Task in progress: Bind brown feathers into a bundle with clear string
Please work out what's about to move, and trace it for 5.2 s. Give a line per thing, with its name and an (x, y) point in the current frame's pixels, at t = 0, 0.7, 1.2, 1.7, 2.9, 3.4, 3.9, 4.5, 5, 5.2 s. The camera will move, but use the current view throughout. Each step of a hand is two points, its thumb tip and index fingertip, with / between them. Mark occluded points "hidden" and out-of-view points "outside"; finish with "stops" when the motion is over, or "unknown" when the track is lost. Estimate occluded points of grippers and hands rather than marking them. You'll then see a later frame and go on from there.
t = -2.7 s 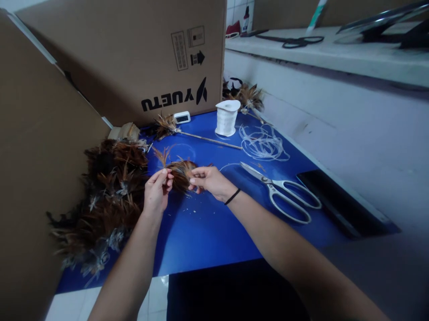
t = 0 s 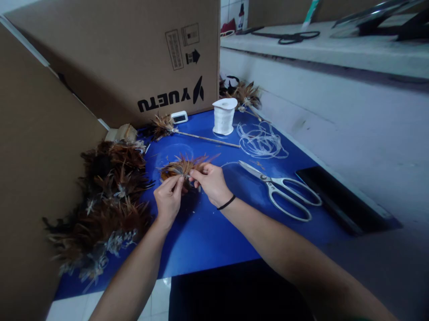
left hand: (185, 180)/(186, 177) (178, 176)/(182, 177) (185, 180)/(189, 184) (186, 180)/(191, 185) (186, 182)/(188, 186) (189, 182)/(191, 185) (186, 181)/(188, 183) (192, 184)/(194, 190) (179, 177)/(182, 178) (183, 179)/(185, 181)
right hand: (189, 171)/(193, 172) (188, 171)/(191, 166) (183, 179)/(186, 179) (184, 178)/(186, 179) (195, 165)/(191, 159) (195, 166)/(190, 160) (198, 164)/(194, 157) (194, 166)/(189, 163) (190, 175)/(191, 164) (185, 178)/(185, 178)

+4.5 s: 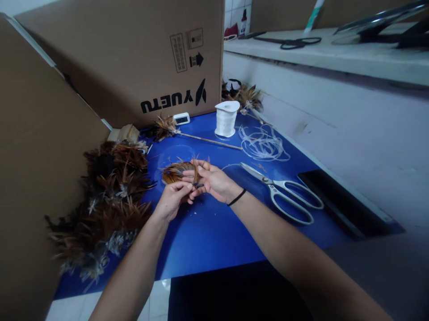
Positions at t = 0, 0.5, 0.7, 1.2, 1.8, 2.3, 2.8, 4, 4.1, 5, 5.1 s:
small bunch of brown feathers: (193, 176) (184, 168) (184, 169) (184, 170) (184, 171) (184, 172) (184, 172) (186, 170) (186, 169) stops
left hand: (195, 185)/(196, 191) (182, 178)/(184, 178) (185, 180)/(187, 182) (187, 181)/(190, 184) (188, 182)/(191, 185) (189, 184)/(191, 187) (189, 184)/(190, 187) (189, 181)/(193, 184) (189, 182)/(193, 182) (185, 179)/(187, 179) (182, 178)/(185, 177)
right hand: (196, 167)/(191, 164) (193, 176)/(194, 165) (188, 178)/(187, 179) (190, 173)/(188, 174) (190, 174)/(187, 176) (189, 175)/(187, 176) (189, 176)/(189, 177) (188, 179)/(193, 174) (187, 179)/(192, 177) (193, 174)/(193, 174) (200, 178)/(199, 180)

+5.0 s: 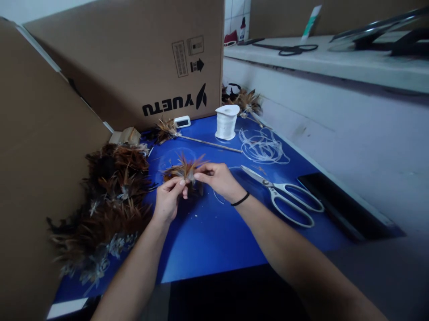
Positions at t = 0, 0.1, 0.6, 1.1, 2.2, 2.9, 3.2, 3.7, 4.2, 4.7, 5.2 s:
left hand: (186, 181)/(188, 181) (184, 180)/(186, 179) (182, 179)/(185, 179) (188, 181)/(190, 182) (192, 187)/(194, 190) (188, 183)/(190, 184) (189, 183)/(191, 185) (191, 185)/(192, 186) (190, 184)/(192, 186) (188, 183)/(191, 186) (186, 181)/(189, 183)
right hand: (195, 176)/(194, 176) (201, 180)/(200, 182) (205, 186)/(204, 190) (197, 181)/(199, 177) (192, 184)/(189, 183) (197, 171)/(199, 172) (196, 173)/(195, 176) (198, 175)/(195, 177) (196, 176)/(196, 174) (190, 181)/(190, 181) (195, 172)/(195, 172)

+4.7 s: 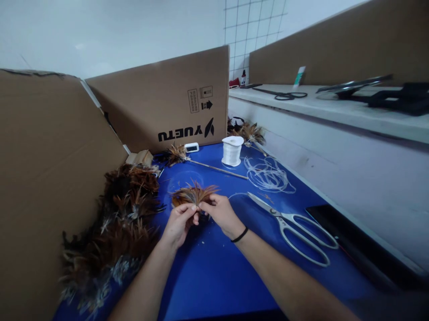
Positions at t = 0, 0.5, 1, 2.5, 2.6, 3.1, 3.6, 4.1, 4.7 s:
small bunch of brown feathers: (196, 197) (194, 195) (194, 196) (196, 195) (196, 194) (198, 195) (189, 189) (178, 185) (178, 185)
single dark brown feather: hidden hidden hidden hidden hidden hidden (213, 211) (210, 211) (215, 198)
left hand: (197, 206)/(200, 209) (195, 204)/(198, 207) (197, 206)/(199, 207) (198, 206)/(201, 208) (198, 206)/(201, 208) (197, 207)/(200, 208) (189, 201)/(191, 201) (181, 198)/(182, 197) (181, 197)/(183, 197)
right hand: (199, 204)/(199, 205) (204, 196)/(204, 196) (202, 201)/(200, 200) (199, 203)/(199, 204) (200, 202)/(200, 201) (196, 206)/(199, 208) (212, 204)/(207, 205) (213, 208)/(212, 214) (195, 218)/(196, 220)

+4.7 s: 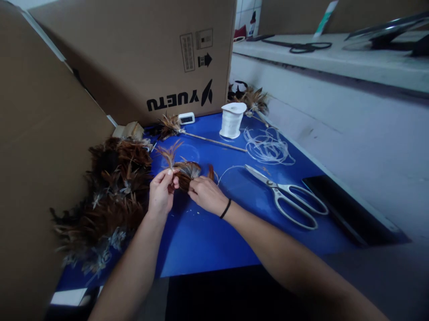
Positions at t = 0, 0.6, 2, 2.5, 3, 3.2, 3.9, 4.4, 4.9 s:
small bunch of brown feathers: (170, 159) (176, 162) (187, 166) (188, 166) stops
left hand: (174, 171)/(176, 171) (179, 173)/(181, 173) (187, 177)/(189, 177) (188, 177)/(190, 177) (190, 178)/(194, 178) stops
right hand: (190, 191)/(191, 193) (193, 182)/(194, 175) (191, 181)/(192, 185) (195, 170)/(197, 174) (194, 172)/(195, 174) (195, 170)/(195, 173) (195, 172)/(195, 175) stops

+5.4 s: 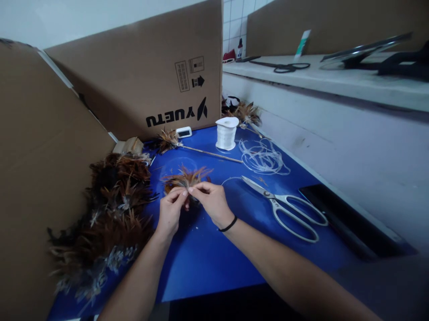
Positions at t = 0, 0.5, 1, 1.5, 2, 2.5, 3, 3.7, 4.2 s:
short piece of clear string: (231, 177) (231, 177) (231, 177) (231, 177) (218, 193) (221, 214) (215, 208) (205, 204) (204, 204)
right hand: (190, 188)/(190, 191) (186, 192)/(186, 190) (194, 190)/(191, 185) (225, 189)/(220, 187) (230, 192)/(227, 193) (223, 207)/(223, 207) (219, 203)/(218, 205) (210, 193)/(205, 195) (206, 194)/(200, 194)

